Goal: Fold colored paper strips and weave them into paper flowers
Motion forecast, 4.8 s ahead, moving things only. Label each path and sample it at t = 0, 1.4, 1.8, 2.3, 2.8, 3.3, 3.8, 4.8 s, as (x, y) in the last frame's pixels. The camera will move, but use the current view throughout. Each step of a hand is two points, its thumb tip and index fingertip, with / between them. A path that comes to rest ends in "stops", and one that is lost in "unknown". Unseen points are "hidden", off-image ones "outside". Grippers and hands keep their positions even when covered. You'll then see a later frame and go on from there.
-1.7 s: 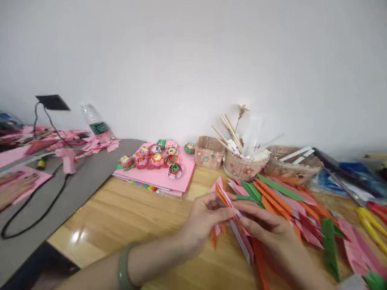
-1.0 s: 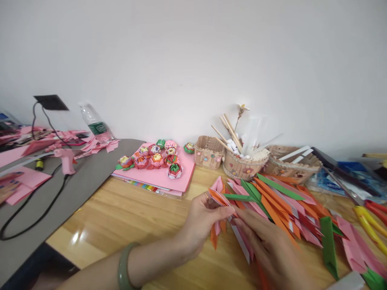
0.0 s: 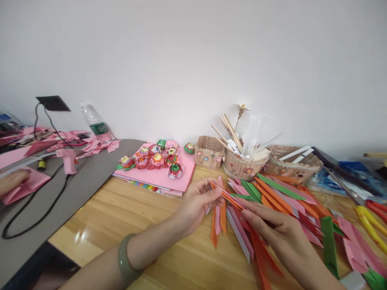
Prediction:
stack of folded paper strips: (228, 197) (189, 225) (181, 220) (183, 229) stops
white folded paper strip: hidden (211, 202) (211, 202) (211, 202) (211, 202) (212, 200) (233, 189) (251, 208)
green folded paper strip: (244, 197) (244, 197) (244, 197) (244, 197) (244, 197) (244, 197) (238, 201) (231, 225)
left hand: (224, 190)/(221, 189) (196, 210)/(202, 205) (191, 209)/(195, 211) (194, 208)/(194, 207) (205, 196)/(207, 199) (213, 203)/(211, 207) (227, 197)/(225, 200) (242, 224)/(241, 222)
right hand: (241, 211)/(229, 200) (239, 212)/(236, 223) (237, 210)/(234, 222) (236, 213)/(234, 224) (236, 224)/(226, 226) (238, 222)/(230, 223) (240, 214)/(233, 208) (241, 214)/(246, 231)

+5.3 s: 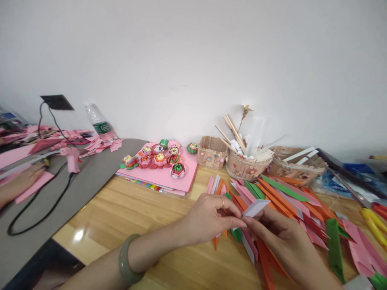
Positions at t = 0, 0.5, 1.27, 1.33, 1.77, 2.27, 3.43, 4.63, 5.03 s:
white folded paper strip: (255, 209) (230, 192) (223, 185) (223, 183) (221, 181) (220, 182) (228, 191) (240, 210) (240, 212)
green folded paper strip: (235, 226) (234, 222) (240, 210) (240, 210) (241, 213) (238, 217) stops
pink and orange paper strips: (221, 219) (221, 219) (232, 208) (232, 208) (230, 211) stops
left hand: (246, 226)/(243, 223) (229, 196)/(227, 198) (227, 188)/(220, 188) (228, 186)/(220, 187) (226, 184)/(218, 186) (226, 184)/(218, 187) (234, 194)/(226, 196) (247, 214)/(235, 213) (243, 210)/(236, 217)
right hand: (242, 216)/(247, 230) (242, 224)/(225, 214) (245, 222)/(232, 209) (246, 222)/(232, 210) (249, 220)/(237, 211) (253, 211)/(248, 206) unknown

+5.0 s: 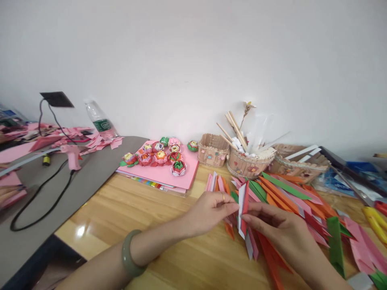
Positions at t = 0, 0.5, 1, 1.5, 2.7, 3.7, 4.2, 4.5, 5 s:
white folded paper strip: (241, 209) (239, 215) (233, 207) (233, 205) hidden hidden (234, 210) stops
red folded paper strip: (246, 207) (244, 212) (235, 201) (235, 201) (229, 192) (224, 192) (237, 207) (235, 204) (232, 207)
pink folded paper strip: hidden hidden hidden hidden hidden (254, 203) (247, 205) (241, 203) (234, 199)
left hand: (244, 207)/(237, 214) (249, 213)/(240, 206) (238, 196)/(233, 196) (239, 198)/(234, 197) (237, 195)/(237, 192) (230, 189)/(226, 185) (245, 208)/(233, 205) (244, 205)/(231, 202) (239, 200)/(229, 198)
right hand: (241, 217)/(237, 213) (238, 219)/(233, 221) (234, 229)/(224, 214) (234, 227)/(227, 221) (242, 208)/(235, 211) (256, 204)/(260, 212) (251, 208)/(251, 212) (248, 216)/(236, 203) (244, 220)/(230, 203)

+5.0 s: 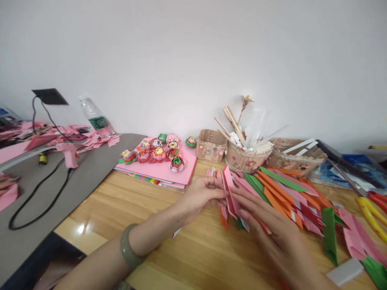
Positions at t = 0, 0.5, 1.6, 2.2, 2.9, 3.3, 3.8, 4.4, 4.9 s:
white folded paper strip: (232, 201) (232, 200) hidden hidden (231, 201) (234, 204) (237, 198) (237, 198) (245, 194)
red folded paper strip: (230, 200) (234, 199) hidden hidden hidden (236, 204) hidden hidden (241, 193)
pink folded paper strip: (232, 193) (238, 199) (231, 195) (233, 196) (234, 199) (238, 204) (236, 202) (233, 200) (232, 196)
left hand: (237, 193)/(227, 192) (245, 205)/(231, 201) (239, 195)/(229, 196) (238, 195)/(229, 197) (241, 198)/(229, 198) (243, 203)/(241, 199) (238, 196)/(238, 197) (243, 200)/(232, 197) (238, 194)/(235, 191)
right hand: (242, 213)/(228, 196) (238, 201)/(238, 201) (229, 211)/(231, 222) (231, 212)/(234, 227) (231, 211)/(236, 229) (232, 214)/(234, 228) (239, 207)/(238, 228) (241, 207)/(234, 209) (245, 202)/(241, 206)

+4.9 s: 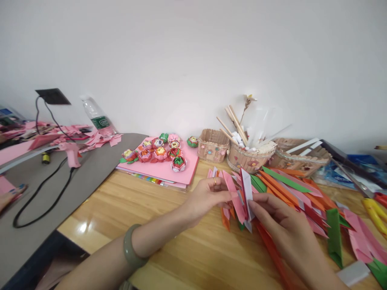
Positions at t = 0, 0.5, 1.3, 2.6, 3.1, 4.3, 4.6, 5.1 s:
white folded paper strip: (247, 194) (241, 196) (249, 193) (239, 203) (240, 204) (245, 202) (243, 204) (241, 207)
red folded paper strip: (243, 193) (239, 192) (233, 191) (236, 203) (237, 205) (241, 201) (241, 205) (239, 208)
pink folded paper strip: (234, 197) (222, 183) (216, 180) (222, 185) (223, 185) (232, 203) (234, 205) (236, 207)
left hand: (240, 195)/(237, 192) (241, 192)/(231, 195) (232, 191)/(234, 193) (237, 204)/(226, 203) (236, 206)/(227, 201) (242, 198)/(231, 195) (244, 199)/(230, 198) (237, 201)/(237, 185)
right hand: (248, 203)/(243, 206) (243, 203)/(242, 211) (251, 202)/(247, 205) (231, 210)/(221, 203) (231, 216)/(222, 209) (236, 209)/(225, 200) (235, 212)/(221, 201) (232, 214)/(221, 214)

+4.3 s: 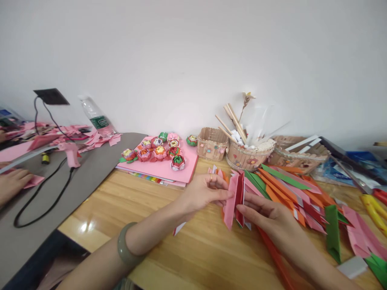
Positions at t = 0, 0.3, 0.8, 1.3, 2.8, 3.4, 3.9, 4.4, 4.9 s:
white folded paper strip: (244, 199) (242, 201) (240, 204) (238, 207) (251, 194) (253, 194) (246, 198) (243, 202) (240, 195)
red folded paper strip: (240, 199) (239, 203) (238, 205) (236, 208) (248, 195) (252, 194) (245, 198) (241, 202) hidden
pink folded paper strip: (231, 201) (233, 203) (235, 205) (234, 208) (246, 195) (250, 194) (244, 198) (240, 203) (239, 197)
orange folded paper strip: hidden hidden hidden hidden (214, 171) (243, 190) (241, 197) (237, 204) (238, 200)
left hand: (241, 195)/(230, 192) (243, 197)/(229, 196) (236, 199)/(236, 182) (233, 202)/(236, 184) (208, 177)/(210, 181) (243, 197)/(237, 202) (237, 208)/(236, 210) (239, 201)/(240, 185) (233, 195)/(229, 192)
right hand: (235, 206)/(224, 198) (234, 209)/(221, 199) (231, 211)/(220, 212) (230, 215)/(230, 223) (243, 195)/(240, 202) (244, 198)/(236, 193) (234, 209)/(237, 217) (234, 208)/(227, 219) (245, 205)/(237, 194)

